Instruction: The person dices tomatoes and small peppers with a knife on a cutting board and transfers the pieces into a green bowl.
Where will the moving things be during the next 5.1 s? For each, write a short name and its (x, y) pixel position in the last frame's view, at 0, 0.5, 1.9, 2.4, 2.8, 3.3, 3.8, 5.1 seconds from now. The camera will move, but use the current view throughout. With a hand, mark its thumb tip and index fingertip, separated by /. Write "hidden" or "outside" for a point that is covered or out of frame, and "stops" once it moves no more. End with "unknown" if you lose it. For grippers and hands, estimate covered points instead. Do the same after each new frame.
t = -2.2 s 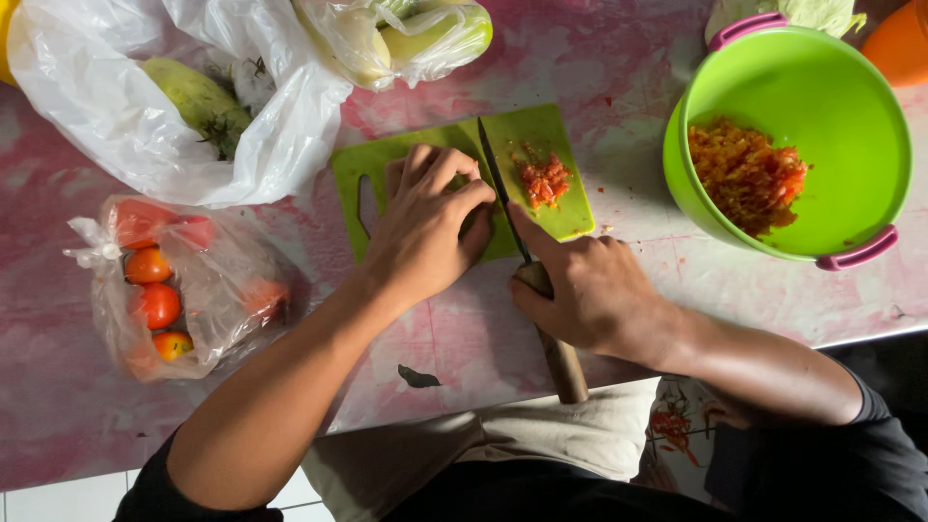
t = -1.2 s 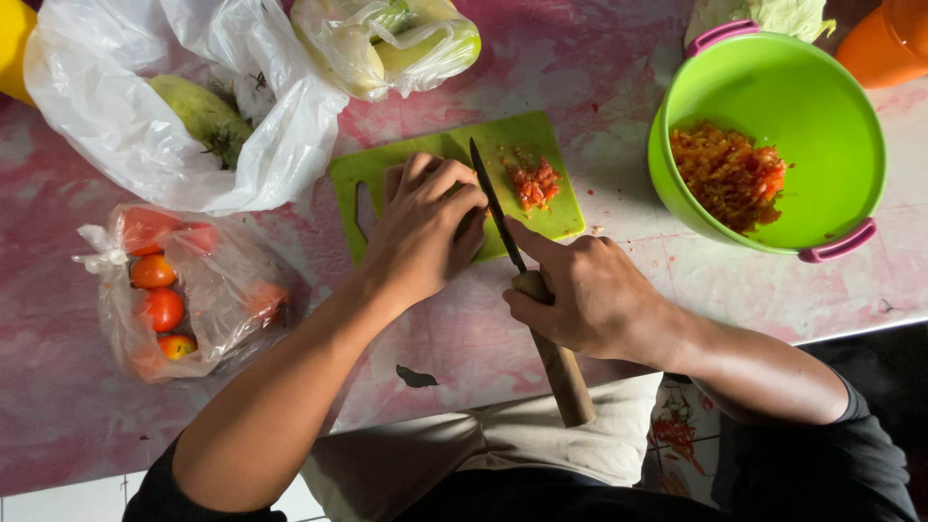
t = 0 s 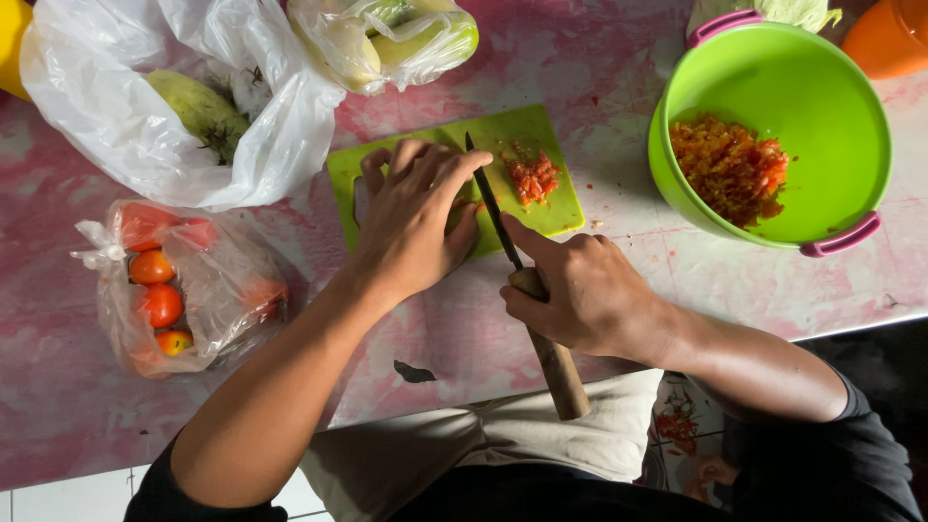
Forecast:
knife with wooden handle: (521, 271) (515, 273) (513, 252) (514, 264) (504, 267) (511, 273) (520, 268) (513, 264)
left hand: (471, 212)/(483, 159) (468, 220)/(472, 211) (467, 222)/(470, 205) (441, 213)/(439, 211) (448, 215)/(451, 204) (455, 213)/(455, 210) (447, 221)/(460, 204) (453, 222)/(455, 202)
right hand: (513, 297)/(505, 215) (506, 304)/(504, 216) (504, 279)/(495, 201) (508, 291)/(508, 209) (501, 299)/(491, 218) (506, 303)/(500, 221) (510, 282)/(495, 204) (511, 287)/(494, 212)

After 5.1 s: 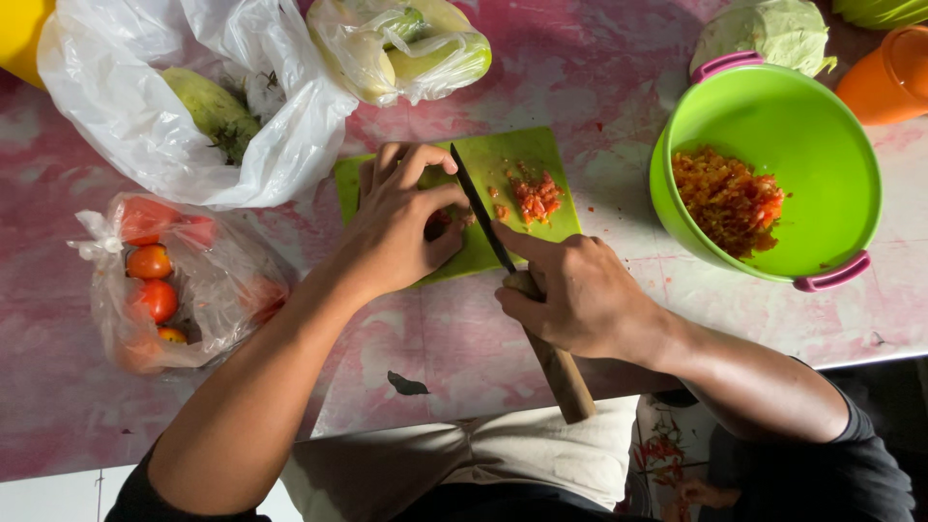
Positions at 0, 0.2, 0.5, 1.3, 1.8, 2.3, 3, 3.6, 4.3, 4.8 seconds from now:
knife with wooden handle: (515, 277) (502, 268) (506, 286) (510, 284) (503, 287) (498, 286) (507, 285) (521, 271) (506, 294) (496, 276)
cut tomato chunk: (439, 222) (440, 220) (444, 219) (441, 219) hidden hidden (435, 215) (443, 203) (428, 166) (430, 167)
left hand: (458, 233)/(462, 214) (453, 235)/(459, 214) (459, 231)/(455, 215) (460, 232)/(457, 219) (458, 237)/(455, 224) (456, 235)/(456, 224) (441, 230)/(441, 204) (452, 210)/(451, 193) (433, 168)/(430, 163) (436, 169)/(433, 159)
right hand: (512, 298)/(498, 225) (487, 296)/(483, 211) (496, 309)/(491, 233) (503, 307)/(495, 234) (494, 313)/(488, 238) (491, 314)/(486, 240) (504, 307)/(501, 233) (517, 293)/(517, 223) (500, 317)/(496, 244) (493, 297)/(485, 229)

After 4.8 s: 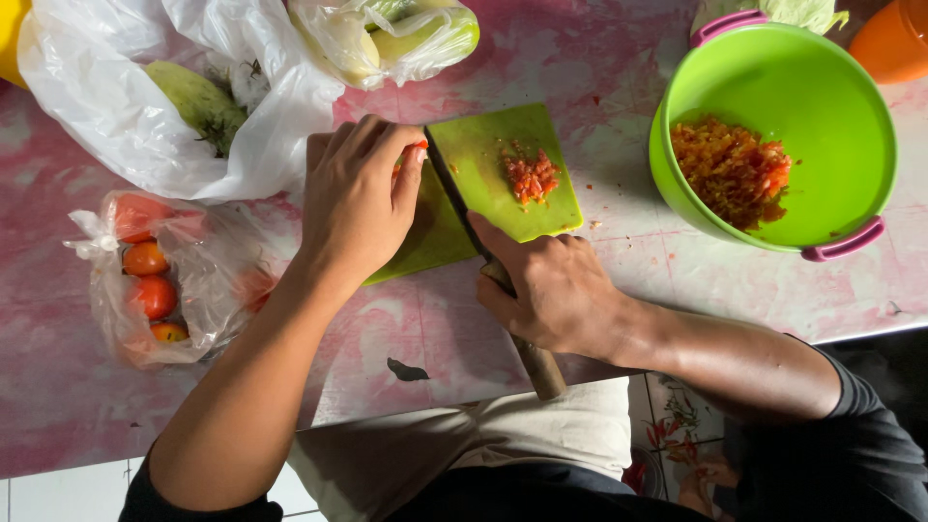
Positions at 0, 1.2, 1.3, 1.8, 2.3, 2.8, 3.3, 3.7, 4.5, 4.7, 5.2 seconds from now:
knife with wooden handle: (490, 261) (527, 232) (528, 226) (537, 219) (530, 209) (525, 215) (532, 203) (508, 234) (501, 243) (501, 248) (493, 252)
cut tomato chunk: (415, 149) hidden hidden hidden hidden (387, 171) hidden hidden hidden hidden hidden
left hand: (422, 151)/(418, 141) (465, 212)/(474, 179) (464, 216)/(485, 173) (471, 225)/(491, 178) (461, 212)/(479, 179) (464, 224)/(492, 171) (477, 241)/(484, 205) (453, 209)/(457, 195) (453, 220)/(451, 201) (464, 243)/(485, 209) (472, 238)/(475, 206)
right hand: (487, 283)/(477, 213) (517, 256)/(517, 176) (522, 249)/(525, 166) (529, 241)/(532, 158) (527, 240)/(543, 147) (526, 244)/(538, 156) (529, 234)/(534, 163) (506, 262)/(514, 219) (498, 273)/(507, 226) (490, 280)/(516, 238) (487, 283)/(502, 228)

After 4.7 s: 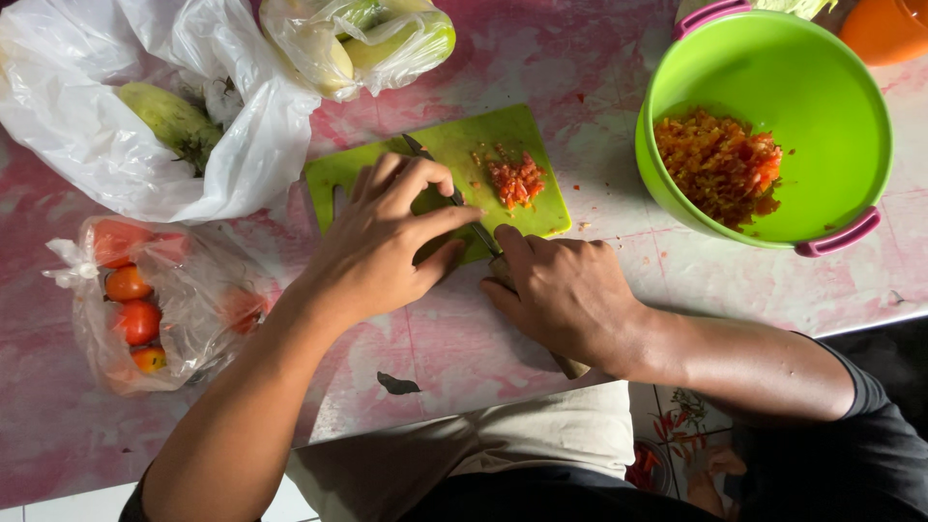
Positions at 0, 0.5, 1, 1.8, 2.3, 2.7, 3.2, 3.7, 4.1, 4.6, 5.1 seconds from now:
knife with wooden handle: (494, 254) (487, 259) (488, 259) (493, 255) (508, 252) (503, 255) (492, 280) (490, 281) (482, 267) (492, 251) (491, 246)
left hand: (457, 252)/(475, 216) (464, 246)/(466, 213) (461, 229)/(460, 193) (453, 208)/(437, 170) (438, 237)/(445, 210) (441, 239)/(441, 224) (441, 230)/(438, 226) (443, 233)/(442, 226) (445, 231)/(443, 223) (431, 236)/(428, 227) (431, 236)/(432, 215)
right hand: (485, 287)/(510, 243) (482, 290)/(494, 234) (486, 294)/(497, 236) (496, 284)/(499, 240) (516, 280)/(499, 205) (507, 289)/(496, 213) (494, 313)/(482, 234) (493, 318)/(480, 237) (483, 298)/(468, 223) (492, 288)/(480, 205) (496, 281)/(479, 202)

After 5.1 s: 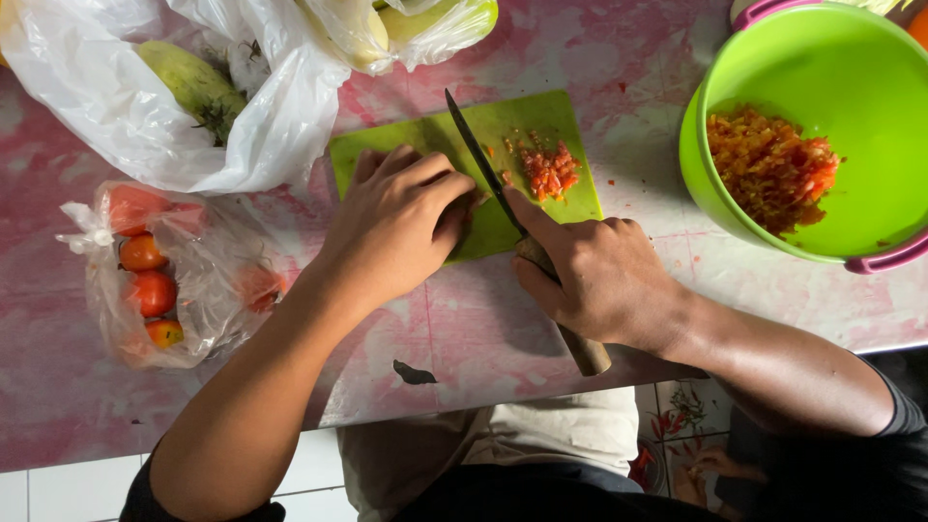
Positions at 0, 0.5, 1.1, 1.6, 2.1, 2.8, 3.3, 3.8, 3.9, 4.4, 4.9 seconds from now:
knife with wooden handle: (522, 232) (516, 244) (523, 239) (518, 243) (519, 239) (518, 246) (513, 254) (513, 256) (530, 248) (534, 245) (523, 261)
left hand: (460, 217)/(463, 196) (464, 220)/(467, 203) (463, 224)/(466, 212) (463, 224)/(469, 209) (465, 222)/(466, 208) (460, 223)/(460, 214) (458, 221)/(462, 214) (462, 219)/(461, 210) (462, 217)/(457, 213) (453, 211)/(473, 198) (461, 221)/(483, 203)
right hand: (524, 269)/(514, 186) (516, 277)/(500, 190) (521, 275)/(510, 190) (516, 271)/(509, 194) (516, 266)/(514, 187) (511, 270)/(511, 193) (507, 279)/(504, 200) (514, 281)/(509, 206) (532, 273)/(533, 195) (534, 270)/(531, 189) (516, 287)/(510, 203)

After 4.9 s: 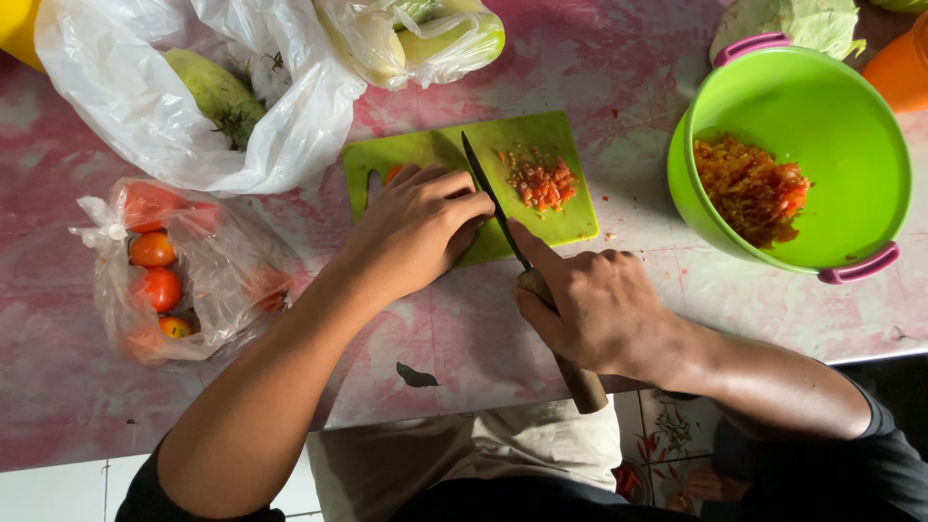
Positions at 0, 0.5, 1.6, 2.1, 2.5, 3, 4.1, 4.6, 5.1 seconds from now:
knife with wooden handle: (528, 270) (512, 250) (530, 277) (533, 285) (520, 263) (572, 252) (526, 286) (518, 300) (521, 307)
left hand: (466, 231)/(488, 214) (453, 226)/(490, 206) (477, 220)/(476, 213) (475, 227)/(475, 219) (475, 218)/(473, 211) (484, 219)/(477, 217) (479, 240)/(473, 235) (480, 248)/(478, 242) (478, 245)/(487, 241)
right hand: (521, 295)/(515, 215) (504, 280)/(496, 201) (525, 298)/(517, 225) (522, 311)/(515, 228) (519, 289)/(515, 210) (564, 283)/(577, 215) (525, 322)/(530, 249) (513, 330)/(514, 265) (508, 330)/(510, 262)

